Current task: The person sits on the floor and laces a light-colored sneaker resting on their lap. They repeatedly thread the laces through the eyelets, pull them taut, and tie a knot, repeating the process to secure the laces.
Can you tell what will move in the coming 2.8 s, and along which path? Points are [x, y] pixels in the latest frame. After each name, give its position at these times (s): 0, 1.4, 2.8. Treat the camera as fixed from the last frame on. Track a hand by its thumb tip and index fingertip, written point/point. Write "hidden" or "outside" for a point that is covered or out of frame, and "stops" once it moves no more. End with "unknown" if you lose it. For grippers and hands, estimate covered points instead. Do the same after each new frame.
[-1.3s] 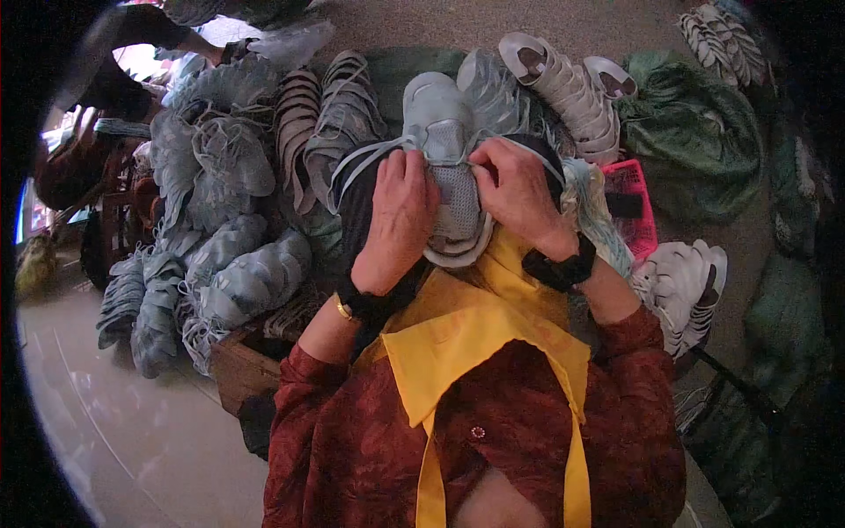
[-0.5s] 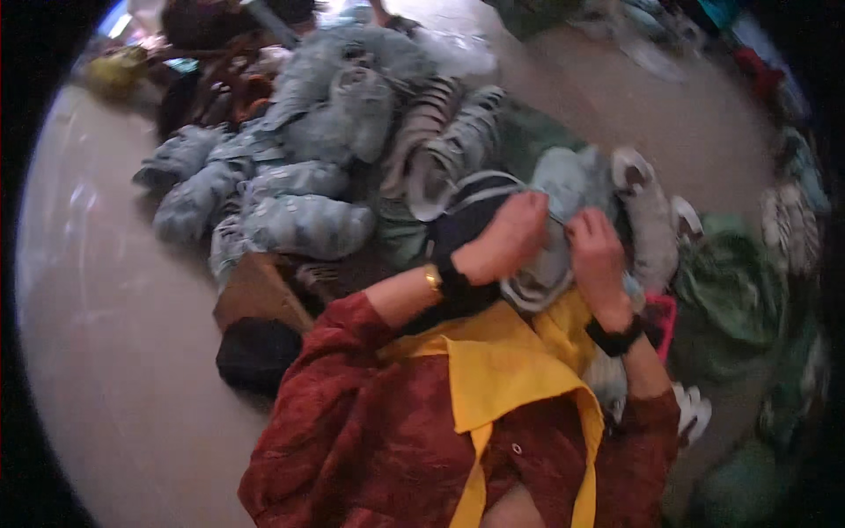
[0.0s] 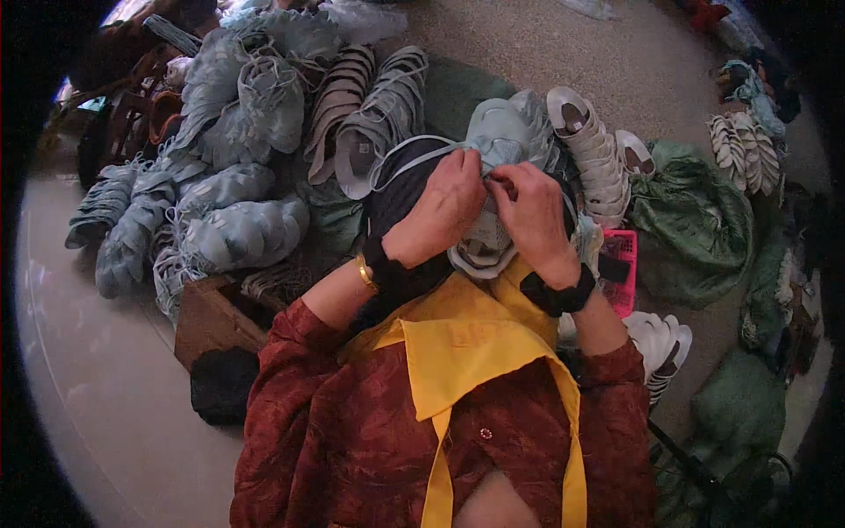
light blue-gray sneaker: [492, 182] [491, 184] [559, 217]
light blue flat shoelace: [481, 166] [486, 171] [630, 135]
left hand: [477, 185]/[477, 169] [477, 179]/[477, 170] [622, 147]/[615, 145]
right hand: [496, 183]/[498, 175] [503, 188]/[506, 187] [657, 117]/[640, 92]

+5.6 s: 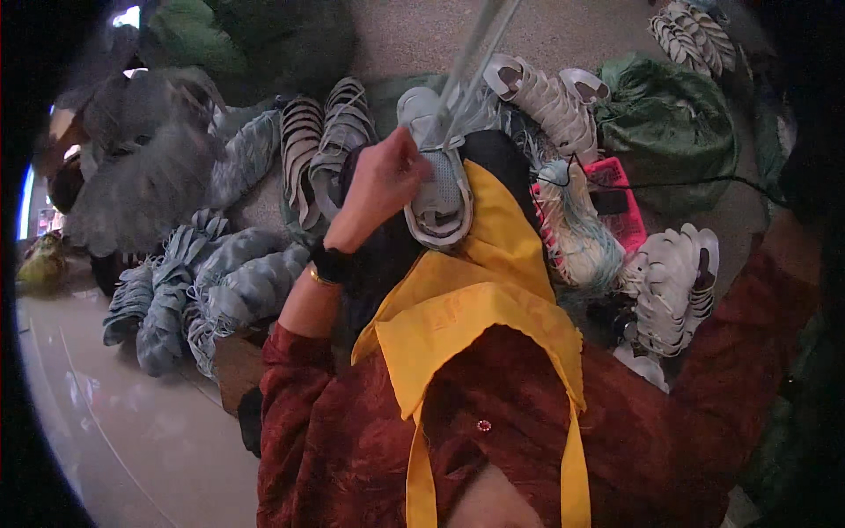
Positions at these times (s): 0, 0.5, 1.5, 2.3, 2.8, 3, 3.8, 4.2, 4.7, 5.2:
light blue flat shoelace: [452, 112] [461, 135] [428, 160] [429, 164] [428, 162] [428, 163] [428, 163] [430, 163] [426, 162] [423, 161]
left hand: [424, 162]/[412, 157] [373, 160]/[355, 167] [393, 166]/[388, 166] [405, 158]/[402, 158] [409, 154]/[406, 161] [410, 155]/[407, 163] [413, 171]/[399, 159] [410, 169]/[397, 161] [379, 182]/[368, 177] [387, 183]/[377, 182]

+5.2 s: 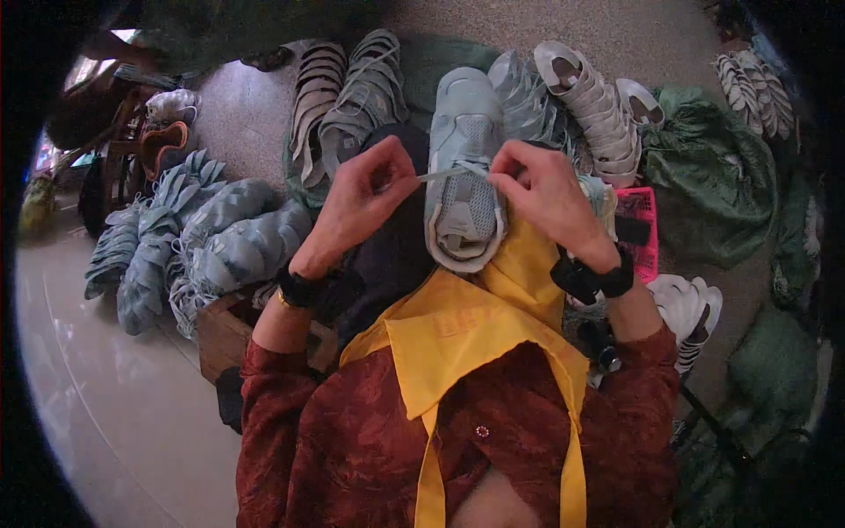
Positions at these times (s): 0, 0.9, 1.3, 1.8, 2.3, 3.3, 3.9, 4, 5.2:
left hand: [415, 182]/[404, 179] [345, 183]/[336, 176] [298, 188]/[294, 188] [207, 223]/[205, 225] [238, 181]/[235, 178] [406, 172]/[405, 181] [432, 192]/[430, 194] [432, 189]/[428, 192] [428, 161]/[413, 161]
right hand: [494, 179]/[500, 171] [584, 215]/[583, 207] [668, 244]/[666, 238] [688, 250]/[687, 243] [685, 245]/[683, 242] [459, 207]/[459, 189] [460, 201]/[469, 190] [463, 197]/[471, 186] [546, 187]/[535, 179]

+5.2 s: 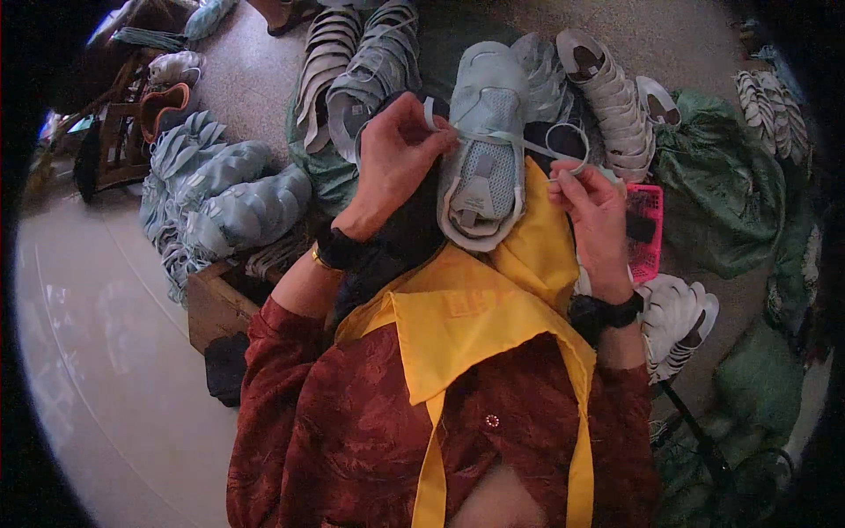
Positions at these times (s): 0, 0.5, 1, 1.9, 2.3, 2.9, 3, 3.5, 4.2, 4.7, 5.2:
light blue flat shoelace: [486, 136] [489, 138] [488, 137] [490, 137] [486, 136] [467, 139] [467, 140] [536, 157] [538, 146] [494, 150] [488, 145]
left hand: [445, 132]/[430, 131] [454, 135]/[434, 133] [453, 138]/[434, 135] [461, 144]/[450, 140] [462, 157]/[461, 137] [460, 151]/[459, 137] [459, 150]/[457, 136] [458, 150]/[453, 143] [480, 147]/[477, 148] [248, 138]/[255, 152] [429, 134]/[422, 116]
right hand: [565, 173]/[554, 163] [535, 158]/[537, 147] [525, 156]/[529, 146] [526, 164]/[531, 149] [526, 166]/[523, 155] [480, 153]/[482, 140] [479, 152]/[482, 142] [690, 189]/[688, 183] [703, 131]/[678, 122] [694, 243]/[688, 239] [566, 179]/[571, 162]

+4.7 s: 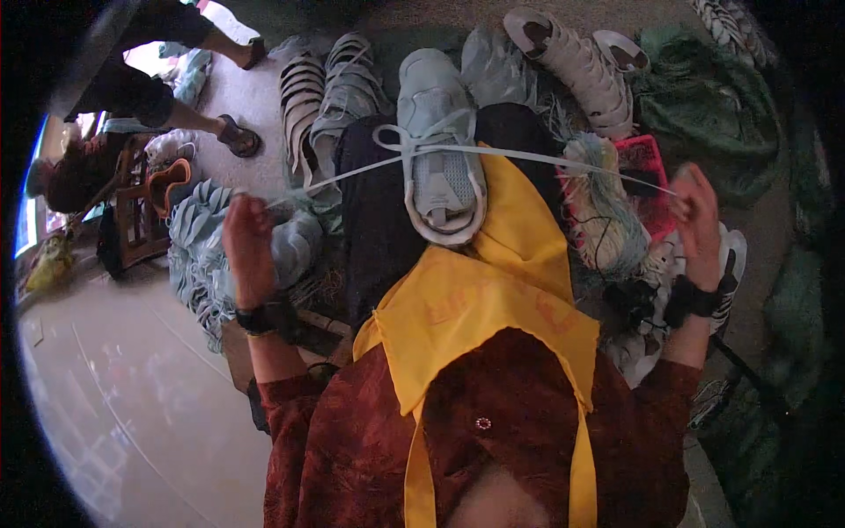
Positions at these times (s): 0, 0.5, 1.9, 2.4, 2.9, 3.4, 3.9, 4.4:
left hand: [240, 196]/[248, 206] [384, 151]/[372, 138] [423, 164]/[407, 163] [354, 196]/[342, 196] [354, 210]/[342, 216] [359, 204]/[348, 206] [330, 198]/[321, 196] [217, 236]/[214, 236]
right hand: [687, 176]/[681, 174] [525, 152]/[525, 134] [473, 133]/[467, 113] [487, 159]/[484, 141] [504, 165]/[504, 156] [503, 190]/[501, 182] [605, 177]/[604, 168] [704, 203]/[701, 197]

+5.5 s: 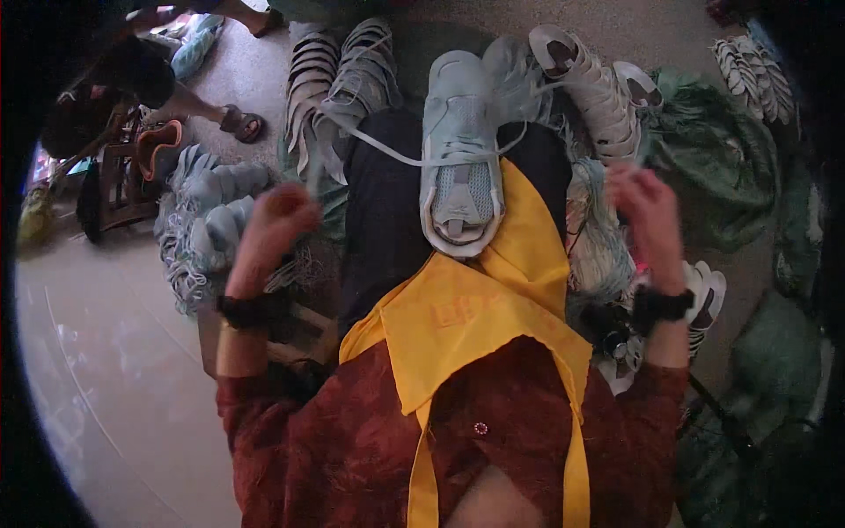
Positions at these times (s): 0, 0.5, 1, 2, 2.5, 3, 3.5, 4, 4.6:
light blue flat shoelace: [461, 156] [448, 152] [453, 152] [459, 152] [456, 151] [457, 150] [445, 149] [442, 153] [480, 151]
left hand: [312, 206]/[311, 209] [412, 168]/[403, 173] [420, 157]/[405, 163] [422, 165]/[403, 168] [425, 166]/[414, 162] [429, 178]/[424, 161] [426, 178]/[422, 164] [426, 175]/[421, 164] [465, 195]/[459, 182]
right hand: [634, 176]/[625, 166] [476, 160]/[474, 153] [505, 168]/[498, 158] [495, 164]/[506, 159] [494, 180]/[504, 163] [504, 189]/[499, 172] [468, 191]/[473, 180] [481, 181]/[494, 184] [618, 161]/[599, 173]

